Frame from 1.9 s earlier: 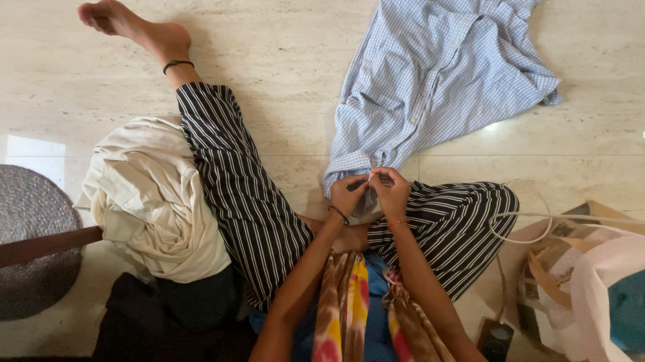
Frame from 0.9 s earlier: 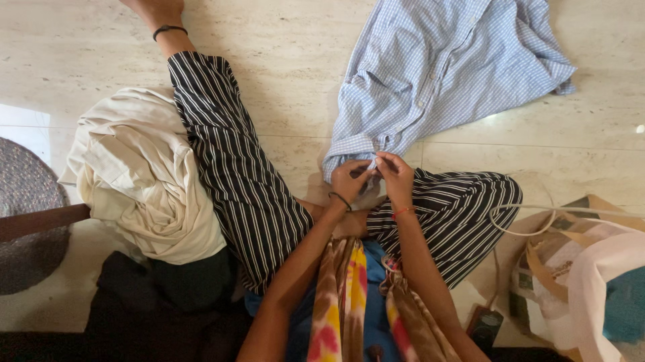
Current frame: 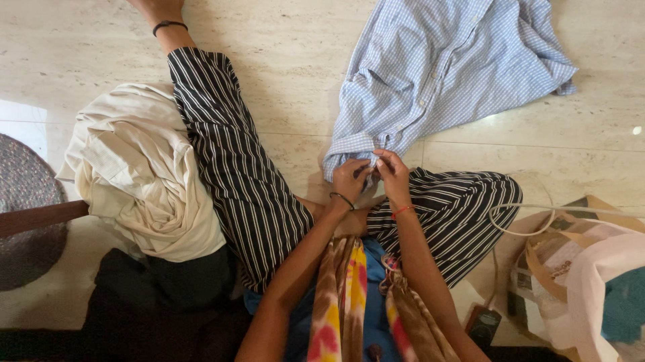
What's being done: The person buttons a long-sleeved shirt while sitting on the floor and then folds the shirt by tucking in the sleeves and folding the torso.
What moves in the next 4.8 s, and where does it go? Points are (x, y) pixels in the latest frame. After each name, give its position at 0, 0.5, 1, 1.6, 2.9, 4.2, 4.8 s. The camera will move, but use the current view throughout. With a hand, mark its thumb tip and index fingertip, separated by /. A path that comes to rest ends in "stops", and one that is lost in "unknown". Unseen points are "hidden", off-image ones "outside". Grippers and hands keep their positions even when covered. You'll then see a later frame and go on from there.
light blue checked long-sleeved shirt: (443, 68) (444, 69) (445, 67) (451, 63) (458, 56) stops

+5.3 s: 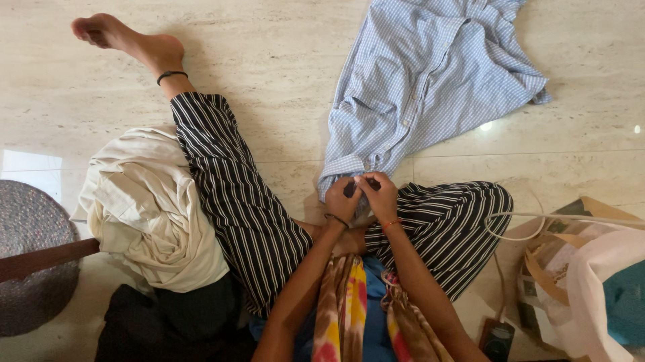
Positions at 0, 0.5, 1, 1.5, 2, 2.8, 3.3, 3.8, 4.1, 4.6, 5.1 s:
light blue checked long-sleeved shirt: (425, 84) (425, 84) (425, 85) (425, 86) (424, 86) (412, 92) (413, 98) (414, 101) (412, 103) stops
left hand: (361, 185)/(355, 181) (361, 185)/(355, 181) (355, 186)/(355, 180) (356, 186)/(354, 182) (358, 187)/(354, 180) (342, 192)/(346, 188) (337, 204)/(329, 200) (327, 205)/(326, 205) (321, 196)/(324, 199) (330, 199)/(321, 194) (330, 202)/(318, 197)
right hand: (358, 179)/(362, 179) (357, 178)/(362, 180) (357, 179)/(361, 179) (357, 180)/(362, 180) (358, 179)/(363, 179) (379, 172)/(380, 180) (372, 181)/(367, 177) (385, 177)/(371, 170) (390, 177)/(374, 169) stops

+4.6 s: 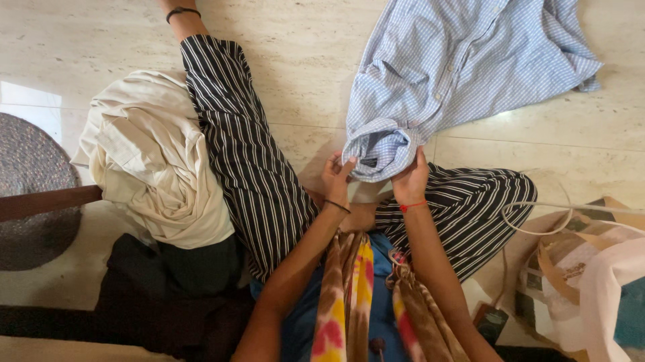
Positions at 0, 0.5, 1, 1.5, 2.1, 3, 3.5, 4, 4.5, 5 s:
light blue checked long-sleeved shirt: (459, 62) (459, 64) (465, 68) (455, 71) (497, 54) (535, 66) (516, 204) (441, 82) (386, 67) (409, 67)
left hand: (352, 161)/(343, 154) (351, 164)/(339, 157) (344, 169)/(340, 156) (334, 157)/(301, 147) (383, 201)/(403, 188) (260, 69)/(258, 49) outside outside (367, 160)/(369, 133) (353, 185)/(349, 155)
right hand: (422, 147)/(407, 136) (423, 146)/(407, 137) (414, 148)/(399, 141) (368, 183)/(374, 176) (375, 52)/(364, 46) outside outside outside (429, 135)/(445, 91) (412, 150)/(438, 106)

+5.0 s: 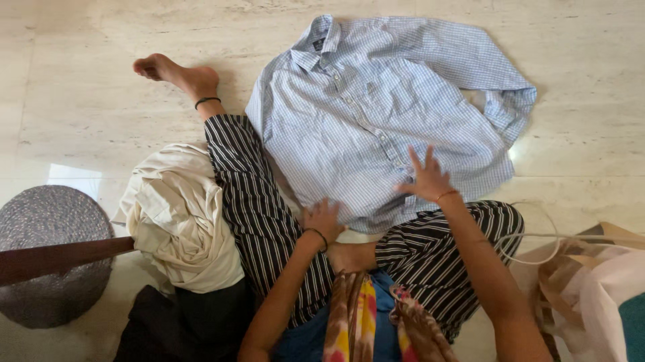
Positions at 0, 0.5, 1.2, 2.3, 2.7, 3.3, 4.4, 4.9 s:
light blue checked long-sleeved shirt: (378, 121) (380, 94) (382, 96) (380, 102) (380, 101) (382, 99) (380, 119) (398, 121)
left hand: (346, 227)/(339, 200) (333, 161)/(321, 138) (310, 162)/(311, 172) (353, 187)/(328, 166) (354, 184)/(338, 173) (360, 188)/(347, 175) (339, 208)/(340, 204) (341, 239)/(324, 225)
right hand: (396, 189)/(411, 149) (382, 142)/(392, 112) (367, 182)/(369, 162) (365, 174)/(370, 175) (368, 170)/(370, 161) (362, 177)/(363, 167) (500, 122)/(498, 117) (551, 123)/(540, 109)

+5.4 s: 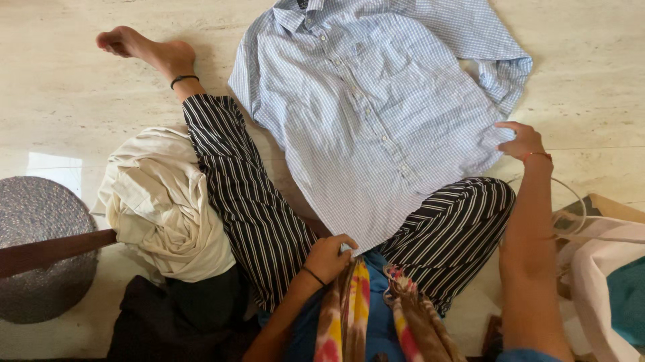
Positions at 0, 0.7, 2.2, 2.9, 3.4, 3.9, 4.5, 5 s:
light blue checked long-sleeved shirt: (375, 113) (370, 99) (404, 134) (321, 188) (377, 158) (368, 76) (364, 71) (366, 80)
left hand: (350, 251)/(354, 247) (338, 200)/(330, 175) (290, 257)/(271, 223) (157, 140)/(110, 114) (227, 26)/outside (269, 26)/outside (318, 187)/(305, 167) (315, 177)/(299, 179)
right hand: (497, 149)/(498, 126) (373, 190)/(360, 177) (603, 197)/(598, 189) (611, 153)/(644, 133) outside (438, 28)/(439, 3) (473, 123)/(489, 104) (423, 141)/(428, 140)

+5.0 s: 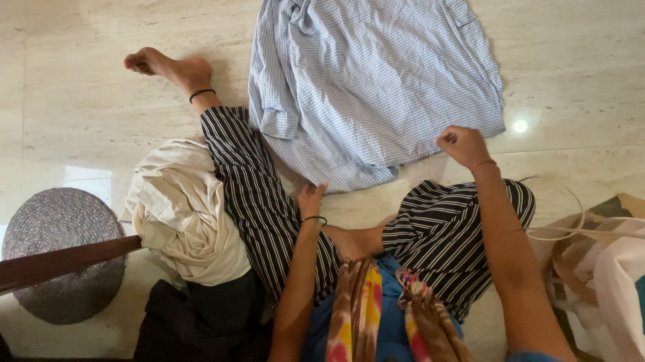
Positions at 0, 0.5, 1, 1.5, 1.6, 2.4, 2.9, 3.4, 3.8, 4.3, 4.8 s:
light blue checked long-sleeved shirt: (375, 85) (370, 89) (369, 97) (377, 100) (373, 106) (381, 118) (388, 114) (387, 117) (388, 118) (389, 126) (389, 128)
left hand: (325, 183)/(310, 185) (302, 180)/(305, 190) (297, 182)/(298, 199) (338, 210)/(348, 206) (342, 213)/(353, 208) (371, 264)/(378, 268) (334, 143)/(310, 121) (304, 156)/(304, 127) (307, 186)/(323, 175) (302, 193)/(301, 190) (300, 183)/(293, 187)
right hand: (433, 145)/(438, 144) (379, 190)/(383, 179) (398, 178)/(400, 173) (399, 210)/(394, 194) (406, 190)/(398, 176) (453, 153)/(466, 121) (470, 130)/(488, 110) (474, 142)/(499, 122) (500, 176)/(491, 158) (507, 175)/(506, 164) (518, 181)/(526, 178)

